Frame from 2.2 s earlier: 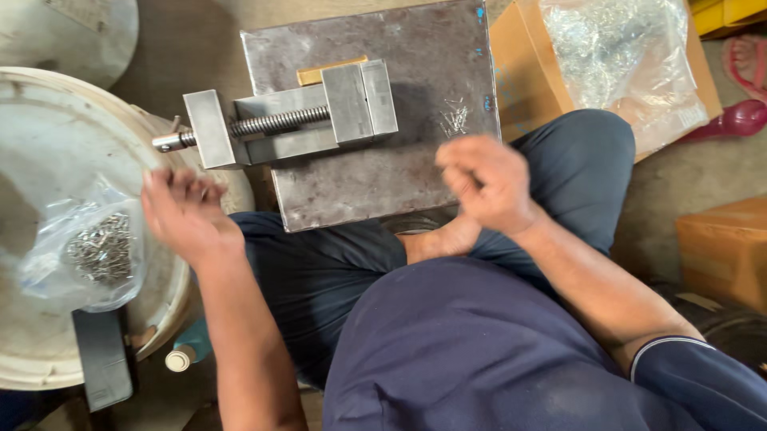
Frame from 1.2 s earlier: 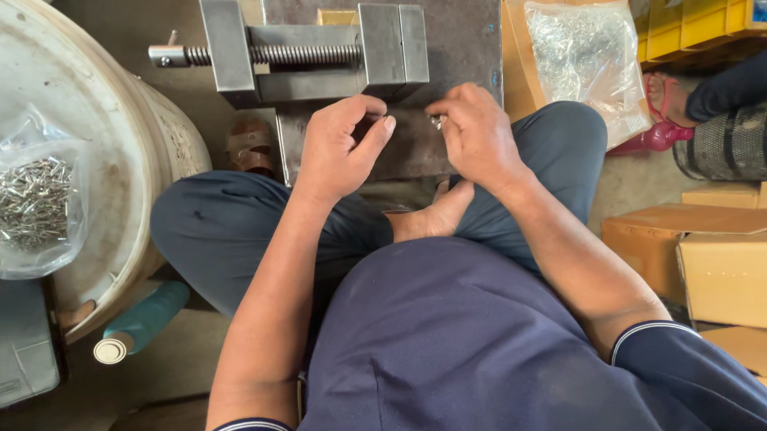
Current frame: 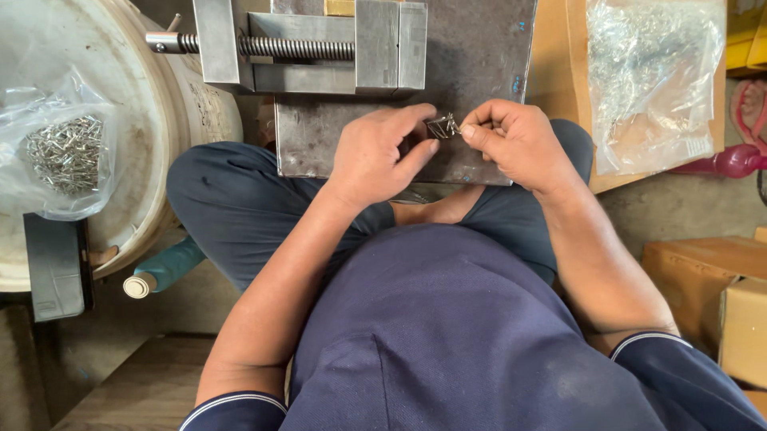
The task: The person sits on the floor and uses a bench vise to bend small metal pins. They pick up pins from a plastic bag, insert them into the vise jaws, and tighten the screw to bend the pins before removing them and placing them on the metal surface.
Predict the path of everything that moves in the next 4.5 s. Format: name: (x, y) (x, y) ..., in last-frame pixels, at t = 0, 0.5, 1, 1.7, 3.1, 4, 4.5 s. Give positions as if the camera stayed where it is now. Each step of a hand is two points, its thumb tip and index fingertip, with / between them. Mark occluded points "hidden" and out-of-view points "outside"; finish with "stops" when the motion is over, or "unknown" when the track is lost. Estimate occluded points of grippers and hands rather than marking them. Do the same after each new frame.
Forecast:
small metal pin: (461, 131) (450, 128) (458, 89) (428, 24) hidden hidden hidden
left hand: (435, 145)/(433, 111) (446, 136)/(441, 125) (438, 129)/(433, 124) (437, 132)/(430, 128) (442, 155)/(430, 148) (430, 138)/(427, 141) (427, 122)/(433, 125)
right hand: (463, 130)/(464, 131) (462, 122)/(460, 128) (477, 73)/(476, 87) (440, 14)/(448, 36) (462, 134)/(467, 126) (447, 149)/(447, 126) (450, 120)/(450, 112)

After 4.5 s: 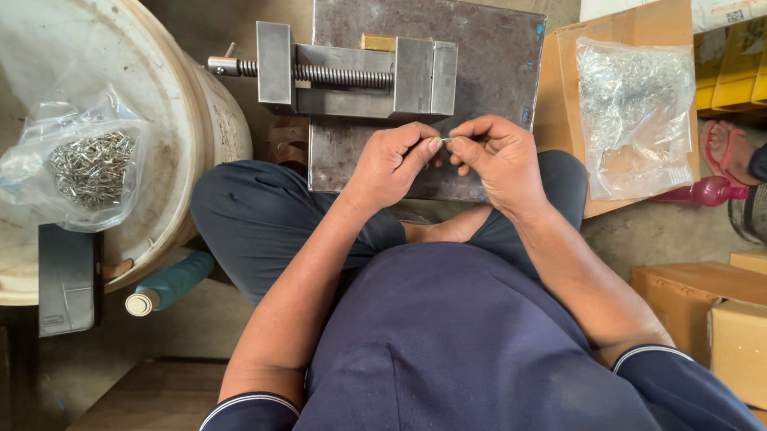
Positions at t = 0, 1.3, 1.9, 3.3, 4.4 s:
small metal pin: (445, 140) (442, 142) (445, 61) hidden hidden
left hand: (437, 143)/(443, 146) (431, 141)/(438, 148) (435, 144)/(436, 145) (431, 140)/(429, 145) (449, 162)/(451, 148)
right hand: (457, 142)/(457, 134) (448, 148)/(452, 134) (449, 64)/(454, 57) (466, 165)/(468, 157) (467, 151)/(464, 155)

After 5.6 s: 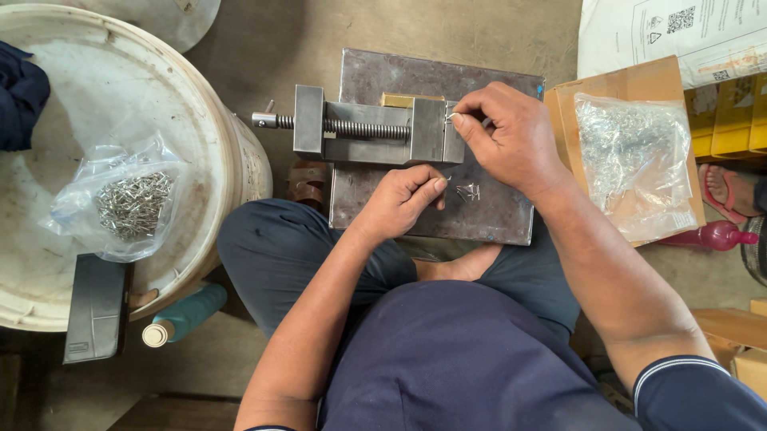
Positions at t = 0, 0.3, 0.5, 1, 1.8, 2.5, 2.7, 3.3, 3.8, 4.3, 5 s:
small metal pin: (448, 180) (448, 178) (446, 184) (457, 117) hidden hidden hidden hidden hidden hidden hidden
small metal pin: hidden hidden hidden hidden hidden hidden (463, 189) (458, 162) (455, 105) hidden hidden
left hand: (443, 183)/(440, 195) (441, 181)/(440, 195) (441, 185)/(441, 201) (444, 185)/(444, 192) (431, 182)/(424, 194) (437, 185)/(429, 195) (446, 196)/(448, 175) (449, 192)/(447, 188) (448, 190)/(447, 186) (436, 178)/(438, 179) (456, 203)/(449, 188)
right hand: (457, 116)/(462, 113) (468, 126)/(468, 114) (456, 184)/(455, 170) (469, 118)/(473, 112) (478, 156)/(480, 150) (467, 193)/(468, 190) (469, 193)/(468, 189) (468, 163)/(472, 159) (463, 104)/(466, 99) (472, 170)/(473, 166) (457, 177)/(461, 173)

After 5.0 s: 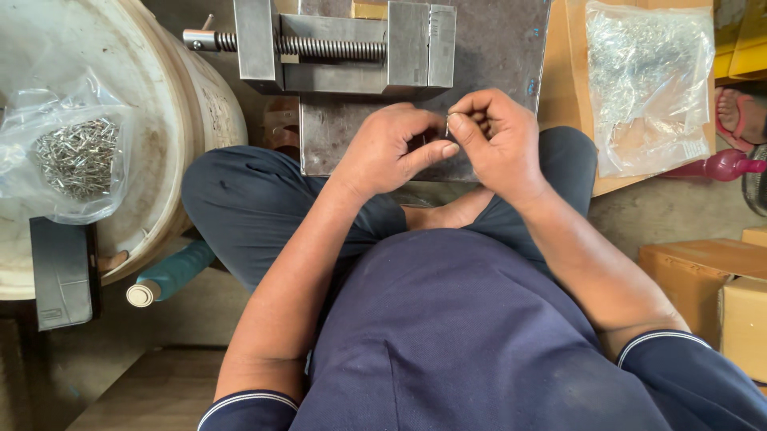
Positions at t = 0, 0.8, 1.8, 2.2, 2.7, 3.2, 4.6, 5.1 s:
small metal pin: (447, 126) (460, 36) hidden hidden hidden hidden hidden hidden
small metal pin: hidden hidden hidden (473, 131) (463, 127) (450, 120) (453, 39) (453, 40)
left hand: (454, 149)/(445, 131) (454, 141)/(447, 123) (447, 133)/(445, 116) (437, 134)/(435, 121) (440, 138)/(443, 113) (439, 131)/(444, 116) (453, 134)/(448, 116) (453, 135)/(447, 117)
right hand: (454, 117)/(458, 112) (477, 38)/(484, 31) (498, 67)/(499, 53) (480, 138)/(484, 129) (467, 131)/(473, 125) (458, 122)/(463, 117) (461, 40)/(469, 33) (462, 35)/(469, 28)

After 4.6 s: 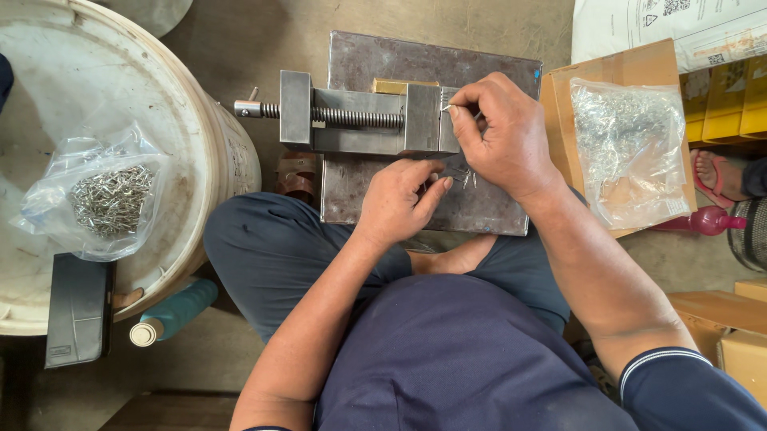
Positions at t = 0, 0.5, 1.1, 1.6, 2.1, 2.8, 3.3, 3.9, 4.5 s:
left hand: (447, 184)/(443, 168) (447, 185)/(442, 169) (419, 189)/(411, 186) (242, 103)/(268, 100) (246, 108)/(276, 92) (262, 118)/(264, 133) (245, 79)/(249, 91) (243, 75)/(261, 104) (249, 71)/(259, 110)

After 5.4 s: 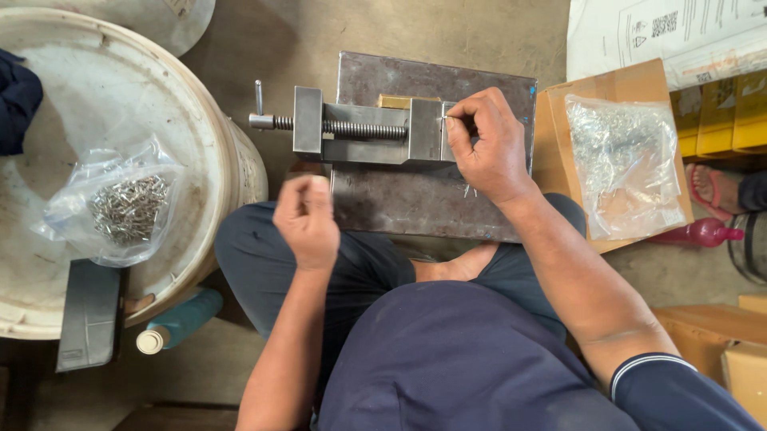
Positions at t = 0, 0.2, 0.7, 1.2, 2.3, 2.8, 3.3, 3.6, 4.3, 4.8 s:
small metal pin: hidden hidden hidden (463, 182) (452, 191) (446, 111) (442, 114) (441, 117) hidden hidden
left hand: (320, 179)/(323, 181) (370, 193)/(364, 197) (387, 189)/(375, 194) (438, 206)/(428, 199) (451, 200)/(441, 198) (452, 197)/(443, 187) (453, 197)/(443, 187) (449, 194)/(441, 185) (436, 185)/(433, 181) (435, 185)/(432, 180)
right hand: (449, 118)/(457, 114) (447, 120)/(454, 116) (478, 134)/(479, 126) (469, 184)/(472, 176) (459, 192)/(460, 188) (455, 108)/(461, 105) (449, 112)/(453, 108) (462, 122)/(464, 113) (461, 193)/(463, 189) (463, 194)/(463, 188)

